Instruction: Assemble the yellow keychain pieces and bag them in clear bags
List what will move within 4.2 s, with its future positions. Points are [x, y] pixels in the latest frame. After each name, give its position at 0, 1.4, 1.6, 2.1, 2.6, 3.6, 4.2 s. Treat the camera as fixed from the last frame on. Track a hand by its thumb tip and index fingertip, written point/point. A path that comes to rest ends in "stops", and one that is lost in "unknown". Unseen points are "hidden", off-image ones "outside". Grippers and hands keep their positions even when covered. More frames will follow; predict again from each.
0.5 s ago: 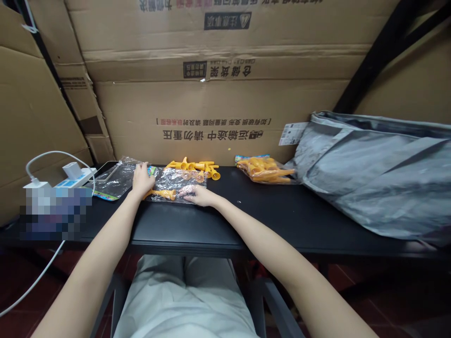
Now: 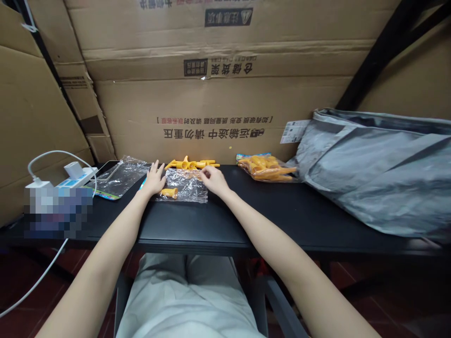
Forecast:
clear plastic bag: [179, 186] [175, 185] [176, 186] [176, 186] [179, 195] [186, 197] [186, 197]
yellow horn-shaped keychain piece: hidden [204, 165] [201, 177] [199, 181] [179, 190] [180, 185] [180, 185]
right hand: [201, 174]/[198, 175] [214, 164]/[214, 161] [212, 168]/[212, 167] [207, 172]/[207, 173] [187, 194]/[183, 187] [188, 194]/[185, 186] [186, 194]/[186, 184]

